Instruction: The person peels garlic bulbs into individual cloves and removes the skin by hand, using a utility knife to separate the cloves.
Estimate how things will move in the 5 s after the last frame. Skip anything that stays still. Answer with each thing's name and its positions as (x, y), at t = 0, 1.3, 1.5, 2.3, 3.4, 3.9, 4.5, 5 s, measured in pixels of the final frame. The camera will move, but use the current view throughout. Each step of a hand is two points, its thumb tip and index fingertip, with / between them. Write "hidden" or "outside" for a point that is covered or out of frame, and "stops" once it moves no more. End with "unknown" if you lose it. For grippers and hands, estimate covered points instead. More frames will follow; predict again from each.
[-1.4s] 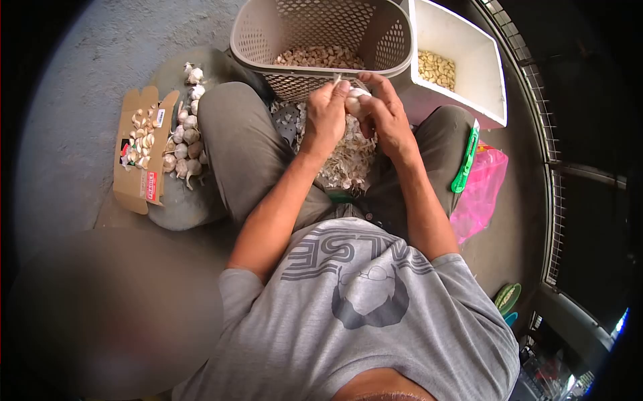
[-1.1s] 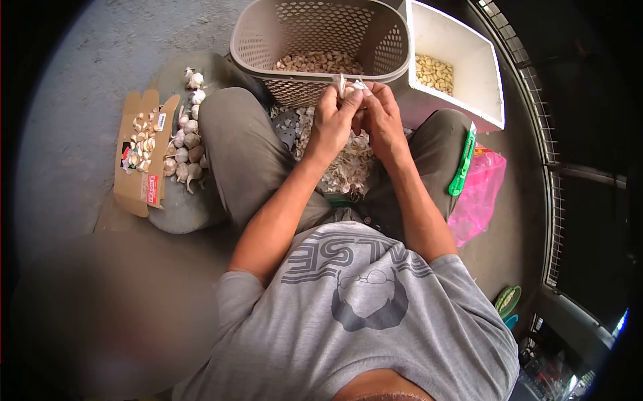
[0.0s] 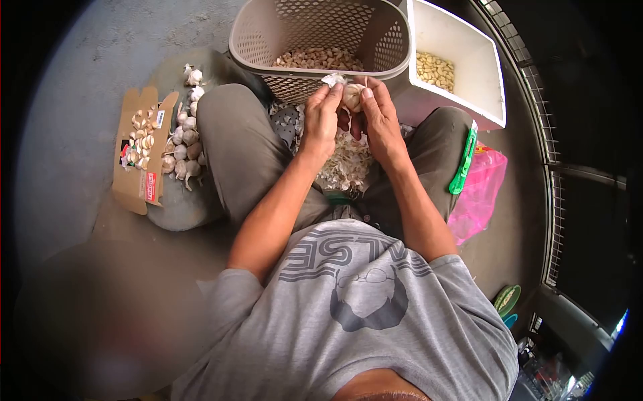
garlic bulb: (353, 96) (350, 100) (354, 94) (347, 110) (337, 104) (341, 107) (353, 99) (358, 105)
left hand: (340, 85)/(352, 93) (333, 81)/(348, 96) (333, 79)/(351, 94) (336, 94)/(352, 99) (323, 84)/(337, 96) (325, 78)/(349, 102) (341, 79)/(359, 99) (349, 85)/(352, 100)
right hand: (368, 87)/(353, 87) (362, 89)/(345, 87) (362, 85)/(348, 82) (347, 106)/(351, 102) (354, 105)/(345, 95) (360, 99)/(364, 100) (357, 92)/(355, 91) (367, 90)/(354, 102)

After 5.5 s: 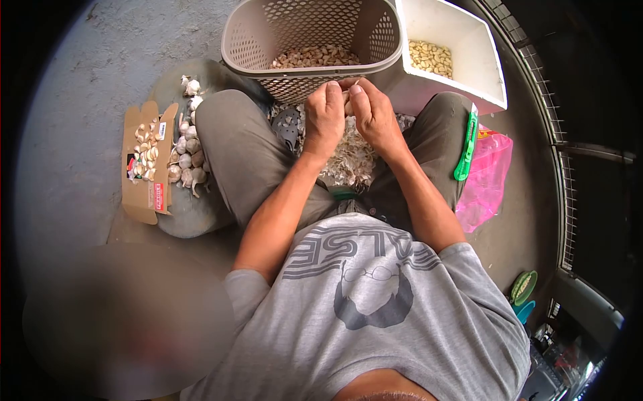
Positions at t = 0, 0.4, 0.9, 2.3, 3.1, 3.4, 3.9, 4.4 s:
garlic clove: hidden hidden hidden (348, 88) (355, 96) (347, 96) (355, 101) (354, 96)
left hand: (336, 79)/(348, 90) (337, 83)/(348, 94) (332, 80)/(347, 95) (341, 87)/(347, 84) (353, 92)/(357, 95) (341, 89)/(343, 98) (352, 95)/(350, 98) (346, 89)/(343, 97)
right hand: (356, 84)/(343, 84) (351, 84)/(352, 85) (366, 83)/(351, 87) (348, 95)/(351, 86) (352, 100)/(360, 92) (348, 102)/(354, 94) (358, 96)/(359, 101) (349, 100)/(354, 99)

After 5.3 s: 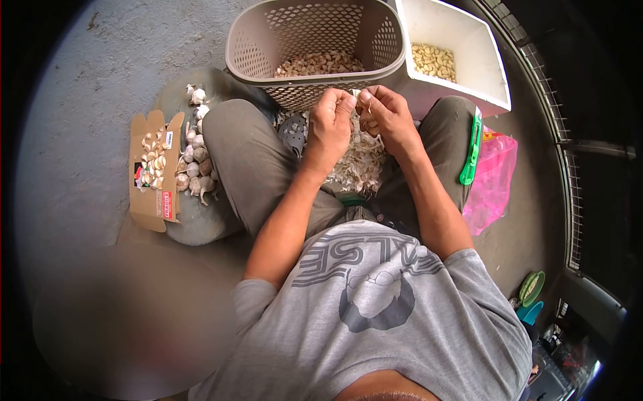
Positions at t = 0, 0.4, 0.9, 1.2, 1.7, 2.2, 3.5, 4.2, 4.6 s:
garlic clove: (357, 95) (356, 101) (354, 101) (360, 98) (350, 104) (346, 100) (358, 106) (336, 116) (331, 105)
left hand: (353, 94)/(354, 104) (352, 103)/(352, 110) (350, 103)/(353, 111) (340, 100)/(344, 109) (343, 100)/(342, 112) (339, 97)/(336, 102) (348, 107)/(344, 108) (334, 87)/(347, 91) (323, 84)/(337, 85)
right hand: (364, 92)/(361, 102) (363, 96)/(359, 106) (359, 103)/(358, 106) (369, 95)/(365, 102) (359, 102)/(363, 99) (351, 97)/(356, 99) (360, 106)/(352, 105) (358, 100)/(365, 108) (367, 109)/(371, 92)

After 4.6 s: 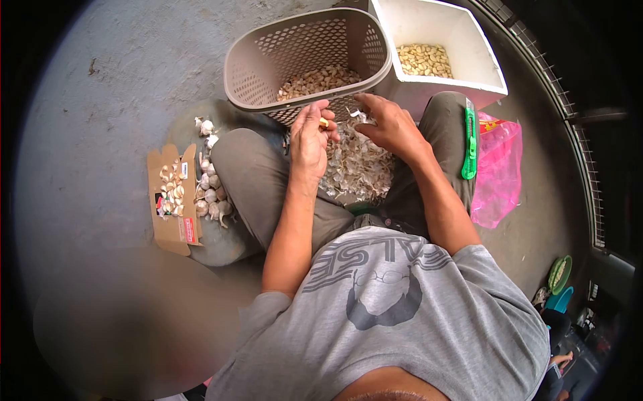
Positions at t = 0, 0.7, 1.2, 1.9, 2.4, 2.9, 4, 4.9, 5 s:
garlic bulb: hidden hidden (365, 130) (353, 115) (346, 120) (340, 111) (336, 125) (329, 125) (328, 125)
garlic clove: (323, 122) (339, 113) (343, 115) hidden hidden hidden hidden hidden hidden
left hand: (312, 104)/(326, 102) (337, 113)/(342, 112) (335, 117)/(341, 118) (346, 111)/(346, 106) (340, 109)/(348, 118) (327, 101)/(342, 108) (326, 106)/(332, 111) (306, 104)/(321, 108) (309, 102)/(321, 108)
right hand: (358, 120)/(360, 103) (347, 118)/(349, 111) (351, 119)/(350, 115) (360, 83)/(338, 89) (340, 95)/(338, 87) (346, 93)/(340, 91) (335, 112)/(339, 112) (325, 115)/(331, 115) (326, 116)/(333, 114)

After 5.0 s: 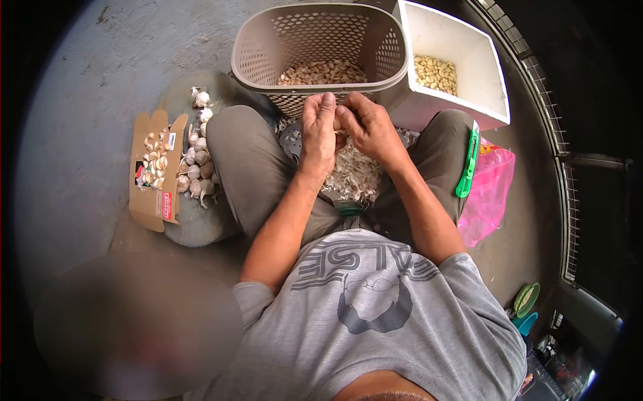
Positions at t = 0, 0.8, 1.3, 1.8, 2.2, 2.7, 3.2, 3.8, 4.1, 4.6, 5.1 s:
garlic bulb: (339, 120) (348, 110) (347, 109) (353, 109) (339, 116) (358, 114) (374, 113) (364, 117) (366, 117) (360, 120) (369, 114)
garlic clove: hidden hidden hidden hidden hidden (335, 109) (339, 112) (339, 111) (344, 111) (345, 114) (348, 106)
garlic clove: hidden hidden hidden hidden hidden (329, 107) hidden hidden hidden (336, 112) (339, 116)
left hand: (325, 93)/(334, 101) (333, 92)/(342, 102) (331, 99)/(336, 111) (339, 98)/(343, 102) (332, 102)/(339, 106) (321, 95)/(334, 100) (330, 95)/(341, 101) (333, 98)/(338, 99) (339, 97)/(346, 106) (331, 95)/(341, 106) (344, 101)/(348, 103)
right hand: (339, 110)/(345, 110) (337, 112)/(344, 106) (336, 108)/(342, 109) (337, 115)/(355, 106) (336, 111)/(348, 117) (361, 100)/(347, 102) (361, 105)/(363, 104) (345, 115)/(346, 112) (344, 113)/(348, 113) (343, 120)/(347, 120) (351, 108)/(353, 104)

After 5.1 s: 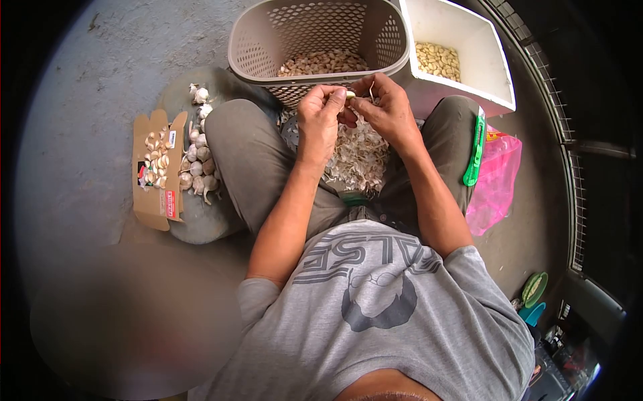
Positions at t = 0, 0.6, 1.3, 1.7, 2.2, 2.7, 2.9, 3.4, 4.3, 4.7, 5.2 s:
garlic bulb: (371, 102) hidden hidden (366, 114) (372, 108) (408, 80) hidden hidden hidden hidden hidden
garlic clove: (340, 105) (343, 109) hidden hidden (326, 102) (340, 104) (342, 102) (347, 98) (347, 91) (348, 95) (349, 96)
left hand: (344, 89)/(348, 92) (341, 92)/(347, 99) (335, 93)/(336, 98) (342, 96)/(342, 100) (324, 88)/(328, 90) (334, 92)/(342, 92) (338, 92)/(346, 85) (342, 91)/(349, 92) (347, 93)/(347, 85) (346, 94)/(346, 85) (347, 93)/(345, 92)
right hand: (352, 96)/(354, 92) (358, 92)/(356, 89) (348, 92)/(349, 91) (349, 94)/(349, 103) (358, 82)/(358, 98) (422, 58)/(400, 58) (341, 99)/(341, 101) (347, 103)/(348, 100) (353, 93)/(355, 96) (358, 91)/(359, 86) (353, 98)/(357, 96)

